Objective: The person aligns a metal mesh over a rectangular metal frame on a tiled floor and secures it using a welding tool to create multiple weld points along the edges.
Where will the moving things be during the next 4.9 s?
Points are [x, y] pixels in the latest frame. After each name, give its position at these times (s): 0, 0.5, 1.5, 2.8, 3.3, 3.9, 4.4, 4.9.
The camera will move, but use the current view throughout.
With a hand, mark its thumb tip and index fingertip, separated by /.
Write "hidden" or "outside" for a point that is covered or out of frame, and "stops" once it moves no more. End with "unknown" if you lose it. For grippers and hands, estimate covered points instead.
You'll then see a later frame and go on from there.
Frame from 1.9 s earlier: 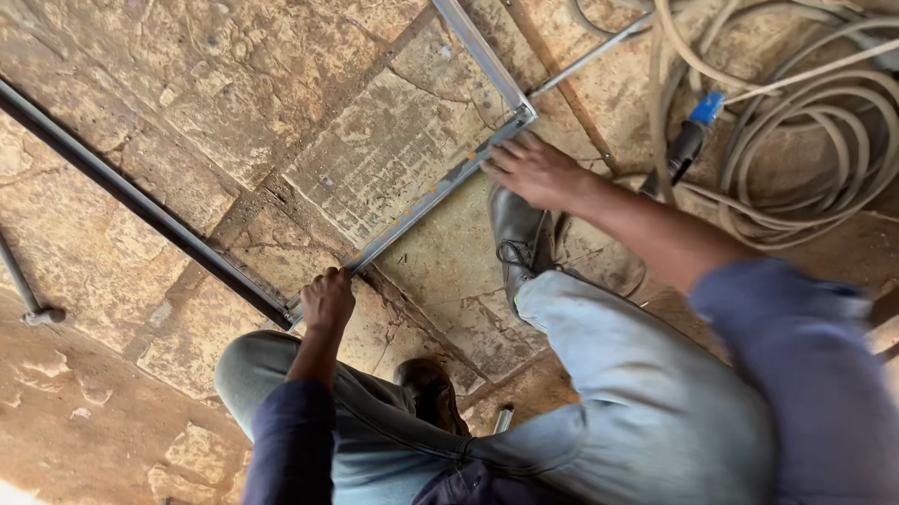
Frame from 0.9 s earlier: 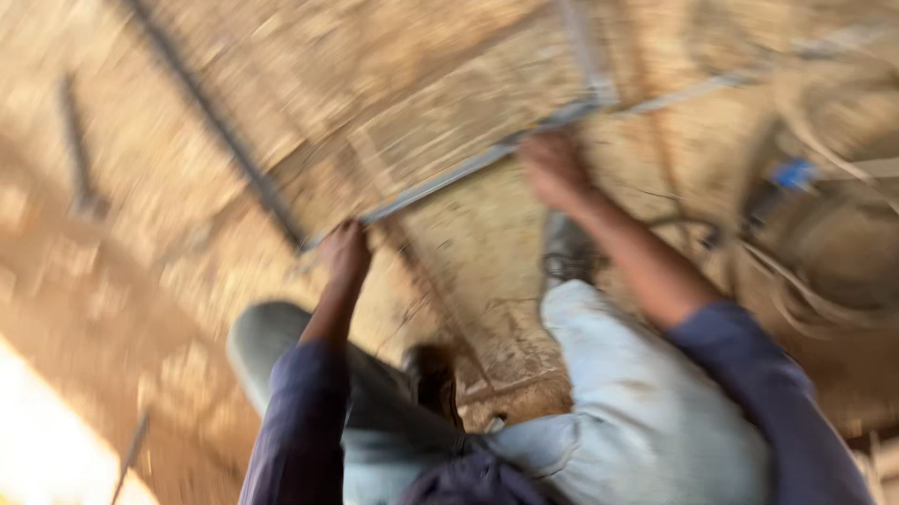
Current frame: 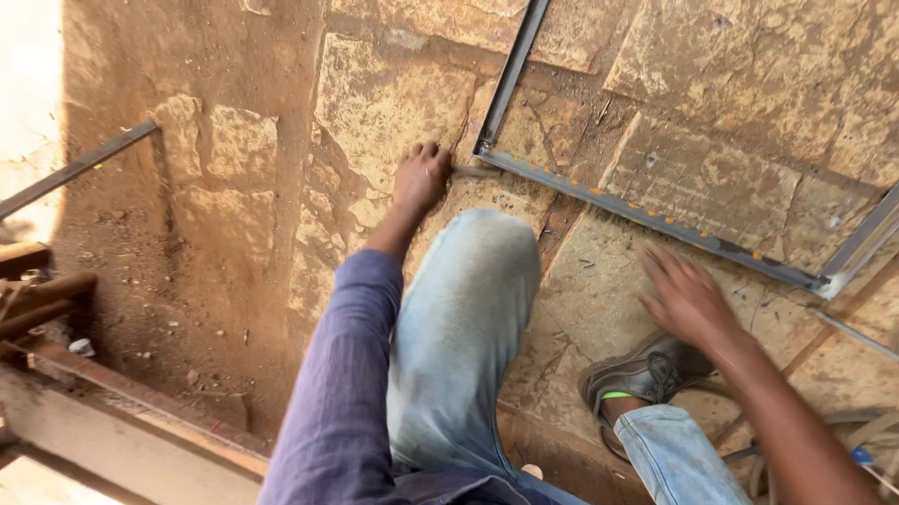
rectangular metal frame: [646, 219] [642, 205] [658, 204] [642, 191] [647, 164] [647, 164] [647, 164] [669, 212]
metal-handled hammer: outside outside outside outside outside outside outside [491, 158]
short metal chisel: [473, 171] [487, 159] [490, 137] stops
left hand: [451, 170]/[447, 163] [486, 162]/[474, 162] [395, 93]/[395, 98] [381, 76]/[365, 66] [413, 121]/[377, 99] [418, 138]/[385, 113] [411, 114]/[383, 89] [478, 203]/[482, 181]
right hand: [641, 296]/[642, 246] [550, 223]/[576, 170] [563, 224]/[588, 169] [546, 230]/[575, 175] [475, 88]/[480, 32] outside [558, 194]/[573, 155] [598, 194]/[607, 170]

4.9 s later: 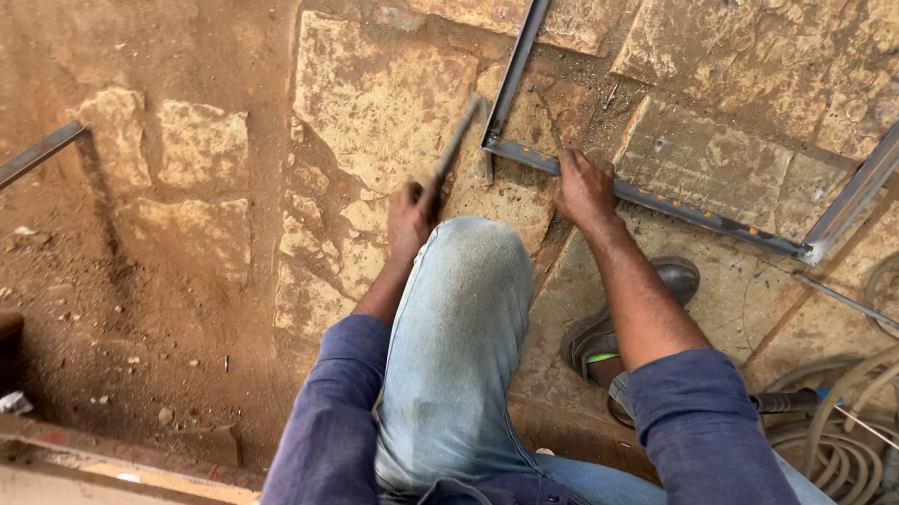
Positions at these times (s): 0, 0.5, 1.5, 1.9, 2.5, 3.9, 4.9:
rectangular metal frame: [646, 201] [656, 203] [707, 221] [707, 221] [707, 221] [707, 221] [690, 231]
metal-handled hammer: [449, 151] [475, 171] [559, 229] [559, 229] [559, 229] [559, 229] hidden
short metal chisel: [487, 151] [487, 151] [536, 233] [529, 263] stops
long thin metal bar: [850, 303] [850, 303] [850, 303] [850, 303] hidden outside outside
left hand: [438, 198]/[439, 175] [439, 216]/[451, 187] [583, 274]/[595, 234] [558, 267]/[566, 228] [554, 263]/[566, 222] [555, 267]/[558, 230] [610, 269]/[613, 234]
right hand: [560, 180]/[566, 154] [567, 184]/[568, 153] [511, 250]/[505, 229] [832, 197]/[825, 208] [888, 314]/[881, 309] outside [801, 250]/[830, 190]

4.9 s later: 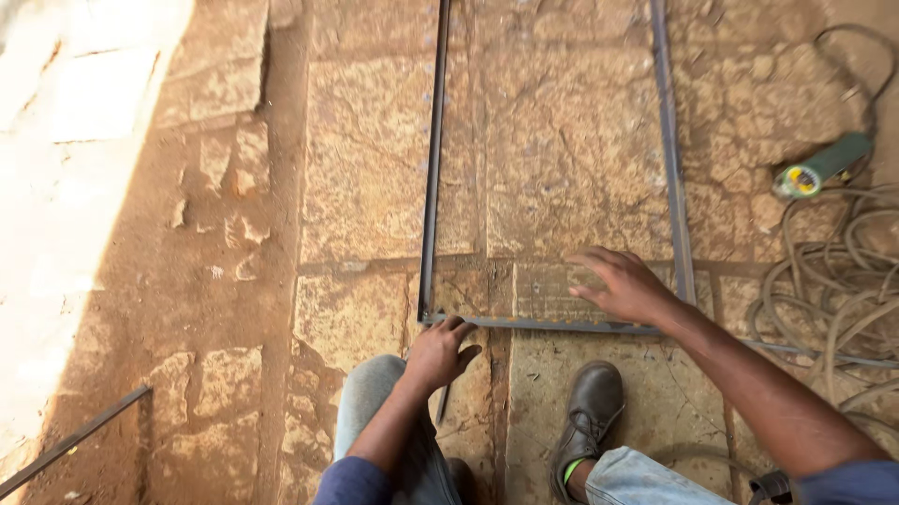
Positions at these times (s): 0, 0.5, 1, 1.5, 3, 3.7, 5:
rectangular metal frame: [555, 325] [554, 317] [562, 314] [566, 318] [566, 312] [540, 315] [564, 324]
wire mesh panel: hidden hidden hidden hidden hidden outside [589, 35]
left hand: [479, 349]/[472, 326] [475, 336]/[468, 316] [473, 333]/[465, 316] [475, 335]/[470, 318] [479, 332]/[470, 312] [482, 329]/[468, 297] [442, 292]/[414, 277]
right hand: [573, 294]/[570, 259] [529, 184]/[530, 152] outside outside outside outside [550, 42]/[563, 22]

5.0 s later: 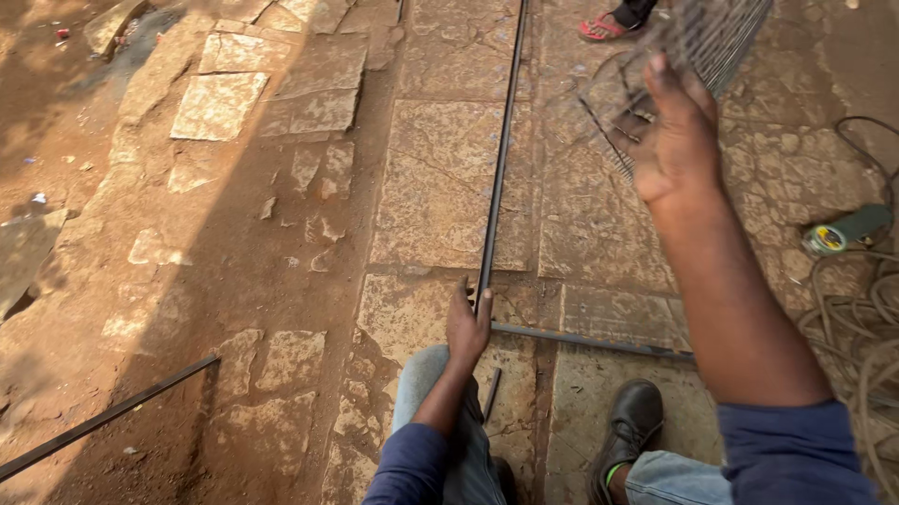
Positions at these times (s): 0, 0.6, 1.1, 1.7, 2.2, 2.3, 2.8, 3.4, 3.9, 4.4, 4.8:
rectangular metal frame: [597, 342] [622, 362] stops
wire mesh panel: [681, 63] [837, 155] [875, 243] [792, 259] [697, 239] [694, 238] [658, 240] [642, 227] [629, 183] [619, 167] [608, 177]
left hand: [490, 291]/[462, 275] [616, 251]/[591, 208] [658, 280]/[647, 267] [650, 305]/[623, 299] [610, 311]/[578, 315] [602, 311]/[570, 315] [599, 316]/[571, 324] [577, 307]/[558, 303] [550, 322]/[538, 285] [547, 332]/[533, 292] [553, 336]/[537, 294]
right hand: [650, 64]/[655, 52] outside outside outside [872, 336]/[812, 300] [851, 336]/[796, 301] [838, 381]/[805, 368] [738, 296]/[751, 271] [713, 302]/[729, 279] [696, 299]/[711, 281] [696, 301]/[709, 283]

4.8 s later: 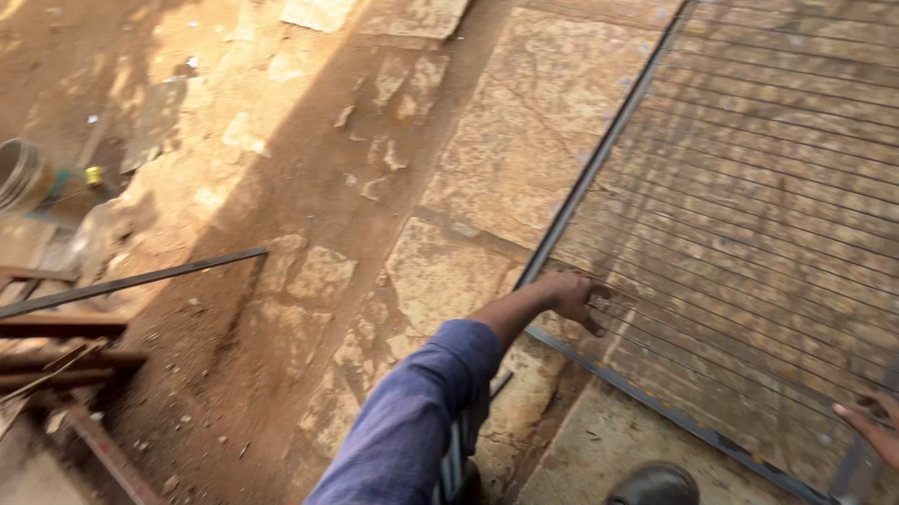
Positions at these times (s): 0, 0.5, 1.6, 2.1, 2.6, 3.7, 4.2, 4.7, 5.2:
wire mesh panel: [766, 196] [756, 215] [779, 249] [798, 267] [798, 267] [799, 262] [778, 269] [778, 281] [748, 283]
left hand: [602, 340]/[610, 293] [575, 315]/[592, 273] [589, 302]/[604, 264] [598, 299]/[614, 263] [610, 304]/[626, 271] [607, 281]/[620, 249] [606, 295]/[623, 259] [602, 304]/[624, 267] [597, 321]/[625, 281]
right hand: [816, 391]/[852, 380] [795, 377]/[835, 353] [812, 404]/[855, 396] [856, 416]/outside [854, 429]/outside [838, 393]/[880, 387] [835, 403]/[866, 399] [834, 420]/[865, 416] [799, 418]/[849, 413]

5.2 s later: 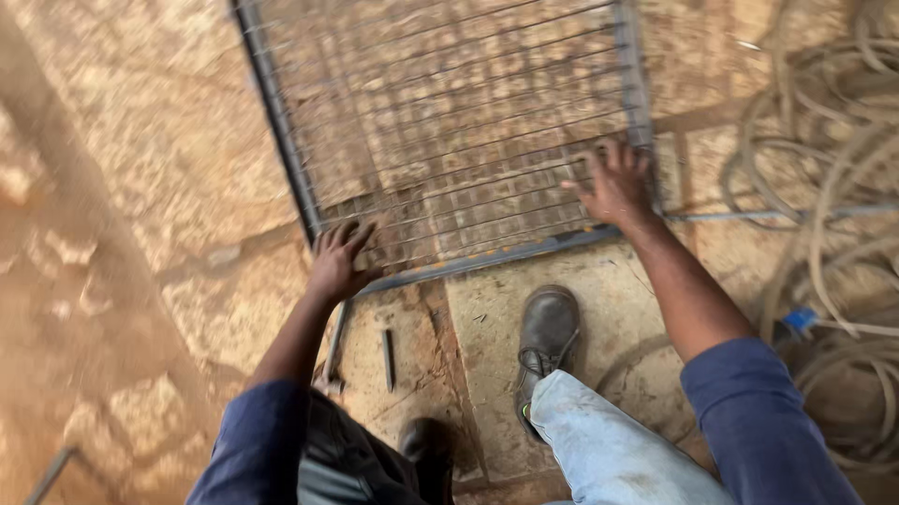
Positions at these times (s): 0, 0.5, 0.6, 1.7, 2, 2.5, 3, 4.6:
wire mesh panel: [449, 126] [482, 150] [483, 157] [478, 173] [459, 154] [457, 137] [460, 137] [458, 95]
blue and black welding electrode holder: [789, 330] [789, 330] [789, 330] [789, 330] [789, 330] [789, 330] [803, 314] [820, 328]
left hand: [388, 270]/[374, 217] [388, 274]/[378, 228] [388, 271]/[380, 225] [395, 281]/[383, 236] [545, 243]/[519, 181] [563, 231]/[534, 175] [561, 239]/[527, 175] [552, 246]/[540, 187]
right hand: [569, 186]/[591, 149] [565, 192]/[580, 147] [569, 191]/[582, 148] [571, 198]/[587, 153] [572, 195]/[588, 149] [677, 156]/[666, 128] [819, 282]/[823, 266] [573, 278]/[605, 222]

